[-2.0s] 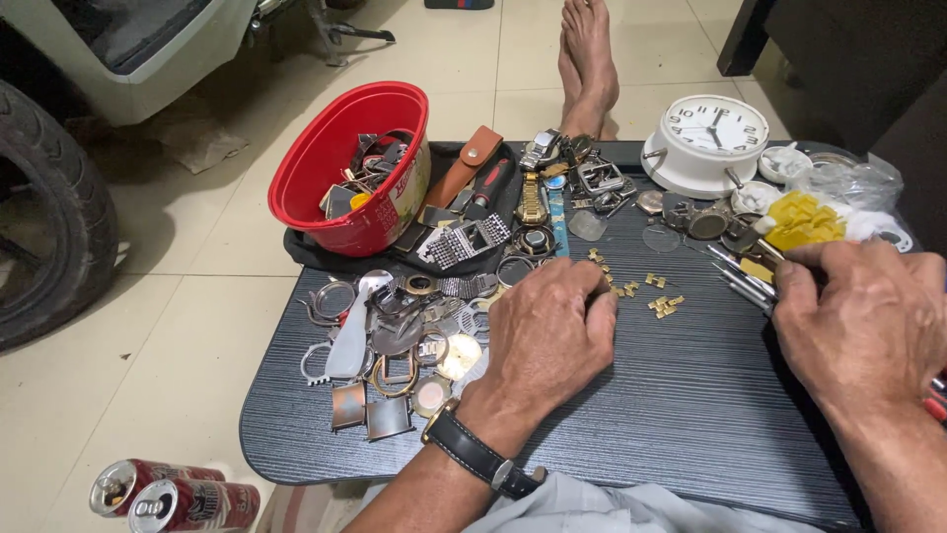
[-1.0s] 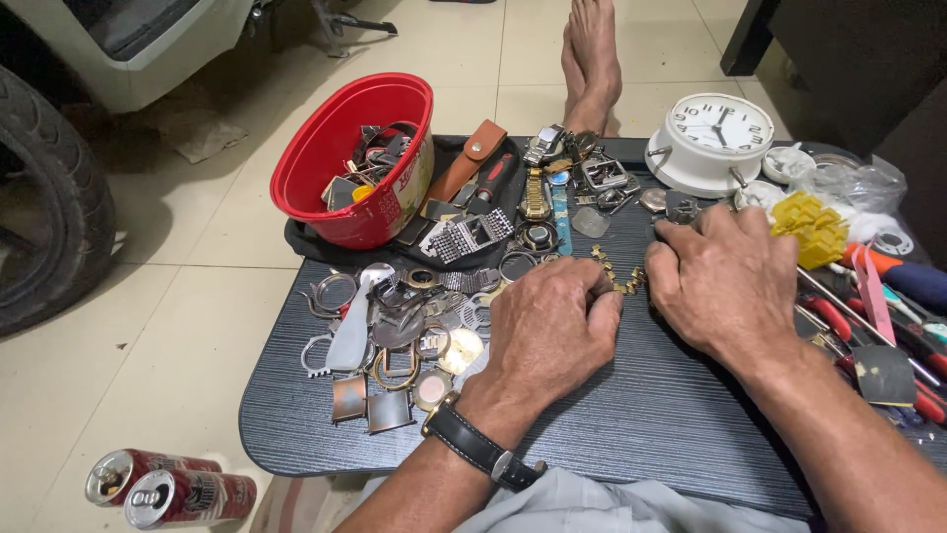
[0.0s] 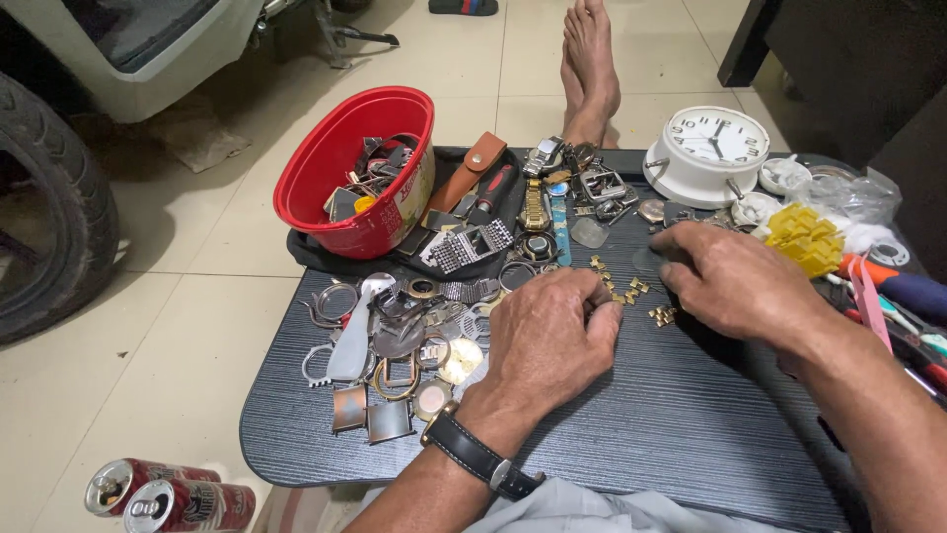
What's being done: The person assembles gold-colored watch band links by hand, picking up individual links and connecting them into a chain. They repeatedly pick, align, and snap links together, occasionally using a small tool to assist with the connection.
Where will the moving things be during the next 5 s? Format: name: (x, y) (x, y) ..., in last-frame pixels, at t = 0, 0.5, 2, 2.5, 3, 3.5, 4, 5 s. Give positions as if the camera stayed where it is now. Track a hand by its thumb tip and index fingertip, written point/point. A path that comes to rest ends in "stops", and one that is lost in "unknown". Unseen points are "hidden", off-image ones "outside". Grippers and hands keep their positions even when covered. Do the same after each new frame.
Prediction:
gold watch with blue bezel: hidden hidden (628, 312) (616, 300) (573, 305) (571, 277) (609, 308) (601, 316)
left hand: (607, 311)/(596, 319) (607, 311)/(594, 321) (631, 332)/(622, 282) (626, 305)/(610, 327) (563, 258)/(582, 268) (547, 247)/(560, 241) (605, 287)/(596, 287) (597, 291)/(606, 303)
right hand: (678, 274)/(665, 246) (671, 270)/(686, 262) (680, 276)/(680, 259) (660, 293)/(663, 270) (675, 299)/(676, 284) (605, 333)/(606, 289) (657, 305)/(673, 277) (697, 303)/(697, 289)

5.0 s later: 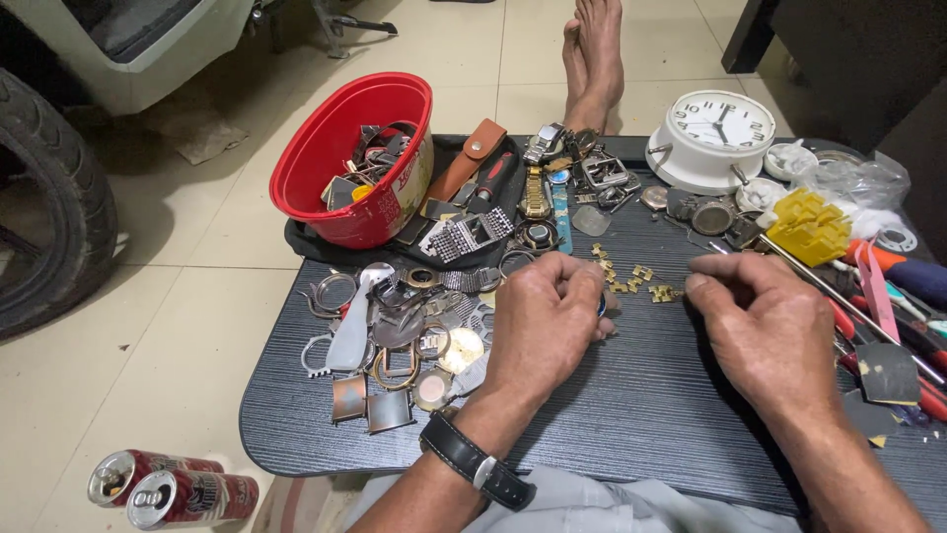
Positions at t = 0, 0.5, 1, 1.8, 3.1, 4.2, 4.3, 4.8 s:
gold band link segment: (663, 293) (663, 293) hidden hidden (622, 273) (648, 277) hidden hidden
small gold band link: (642, 272) (642, 272) (642, 272) (624, 286) hidden (640, 269) stops
right hand: (699, 287)/(699, 274) (682, 279)/(677, 263) (657, 277)/(667, 268) (648, 293)/(641, 285) (637, 290)/(623, 272) (670, 284)/(664, 267) (663, 289)/(655, 270) (626, 287)/(616, 291)

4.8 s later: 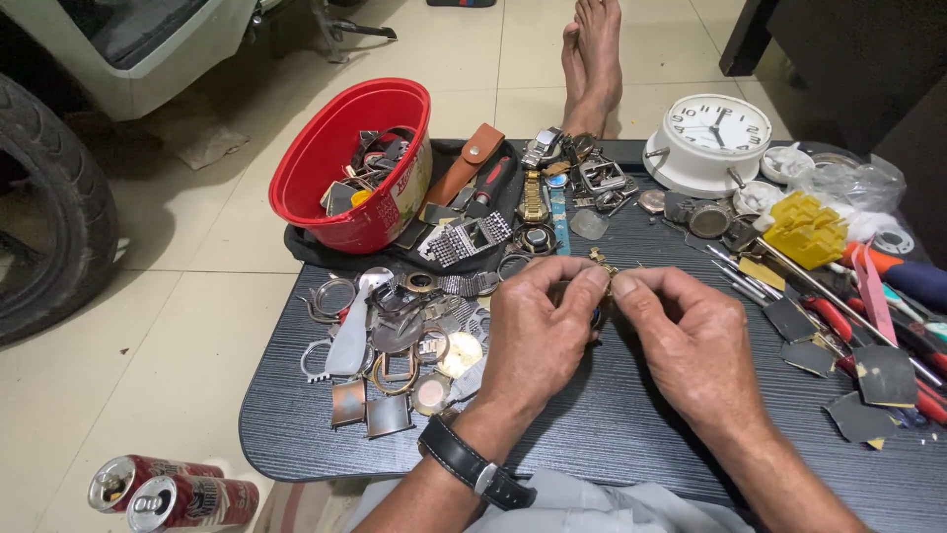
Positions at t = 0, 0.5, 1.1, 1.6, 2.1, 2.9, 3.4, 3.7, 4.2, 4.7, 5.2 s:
small gold band link: (637, 273) (637, 273) (637, 273) (637, 273) (633, 273) (629, 277) (612, 292) (609, 293) (610, 291) hidden hidden
right hand: (624, 290)/(614, 294) (622, 304)/(615, 307) (662, 278)/(661, 278) (650, 266)/(665, 274) (650, 268)/(654, 268) (646, 288)/(631, 272) (627, 297)/(642, 271) (628, 297)/(643, 275) stops

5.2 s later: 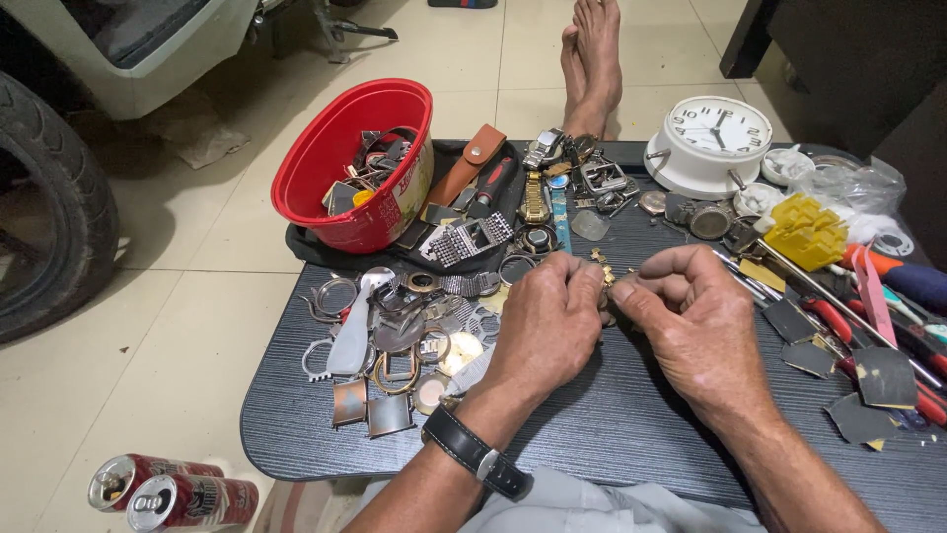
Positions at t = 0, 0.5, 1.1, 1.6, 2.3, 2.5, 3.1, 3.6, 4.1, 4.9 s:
right hand: (625, 297)/(640, 281) (625, 297)/(643, 281) (627, 295)/(644, 281) (626, 295)/(637, 272) (627, 296)/(630, 269) (627, 297)/(630, 276) (628, 299)/(639, 278) (634, 290)/(649, 275) (628, 297)/(616, 275) (631, 295)/(641, 260)

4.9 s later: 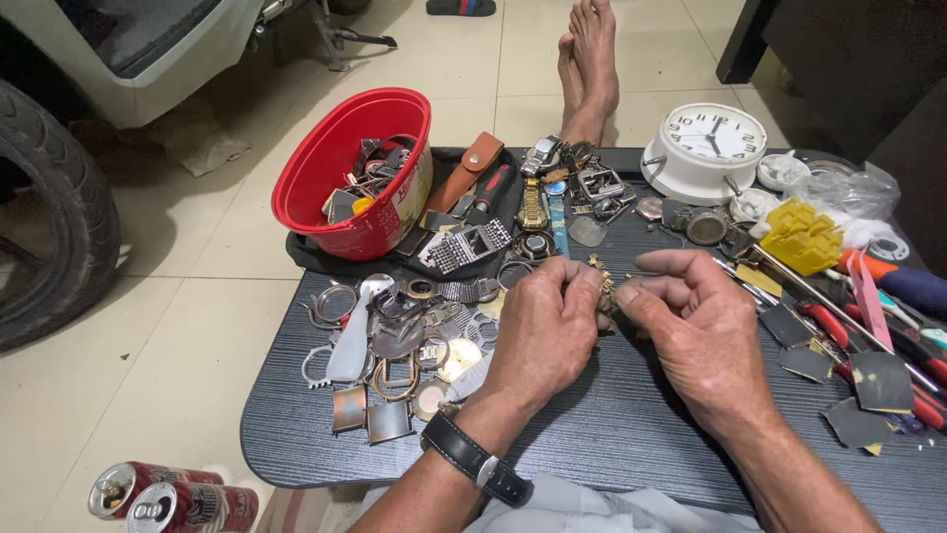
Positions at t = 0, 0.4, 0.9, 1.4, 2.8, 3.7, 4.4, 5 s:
gold watch with blue bezel: (605, 298) (605, 300) (604, 301) (601, 301) (611, 305) (597, 314) (604, 303) (583, 283)
small watchmaker's hammer: (795, 280) (795, 280) (795, 280) (795, 280) (774, 248) (654, 302) (675, 277) (740, 318)
left hand: (595, 278)/(600, 297) (596, 280)/(599, 299) (595, 279)/(594, 298) (595, 279)/(600, 306) (611, 314)/(602, 315) (610, 322)/(602, 319) (610, 312)/(592, 323) (593, 280)/(596, 257)
right hand: (628, 303)/(638, 268) (626, 303)/(638, 273) (619, 303)/(635, 283) (618, 303)/(610, 285) (786, 265)/(803, 267) (679, 329)/(676, 318) (700, 304)/(706, 302) (672, 264)/(677, 264)

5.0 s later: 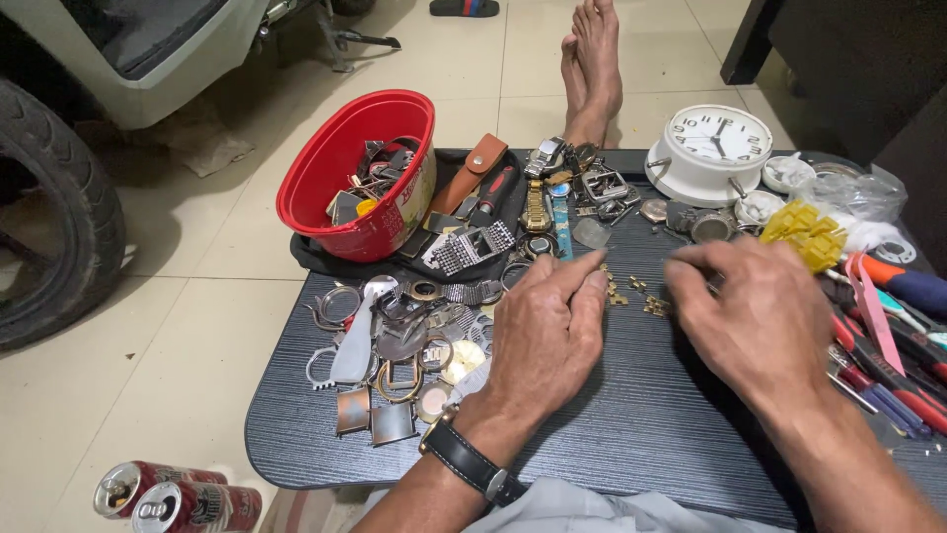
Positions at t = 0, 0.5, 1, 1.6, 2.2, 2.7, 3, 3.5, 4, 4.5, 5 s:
gold watch with blue bezel: (587, 285) (568, 266) (548, 284) (619, 291) (606, 272) (604, 282) (605, 268) (597, 257) (590, 267) (565, 284) (591, 299)
small watchmaker's hammer: (746, 320) (821, 367) stops
left hand: (597, 282)/(600, 259) (588, 269)/(565, 220) (533, 254)/(548, 230) (614, 317)/(621, 263) (612, 283)/(602, 265) (605, 290)/(612, 260) (603, 290)/(584, 253) (592, 274)/(559, 246) (577, 259)/(573, 262) (554, 252)/(563, 259) (580, 266)/(588, 267)
right hand: (676, 266)/(681, 265) (624, 303)/(613, 272) (573, 350)/(598, 261) (660, 271)/(636, 256) (672, 259)/(649, 255) (664, 264)/(651, 268) (676, 261)/(660, 257) (667, 274)/(657, 278) (629, 314)/(624, 320) (665, 303)/(669, 295) (623, 314)/(627, 309)

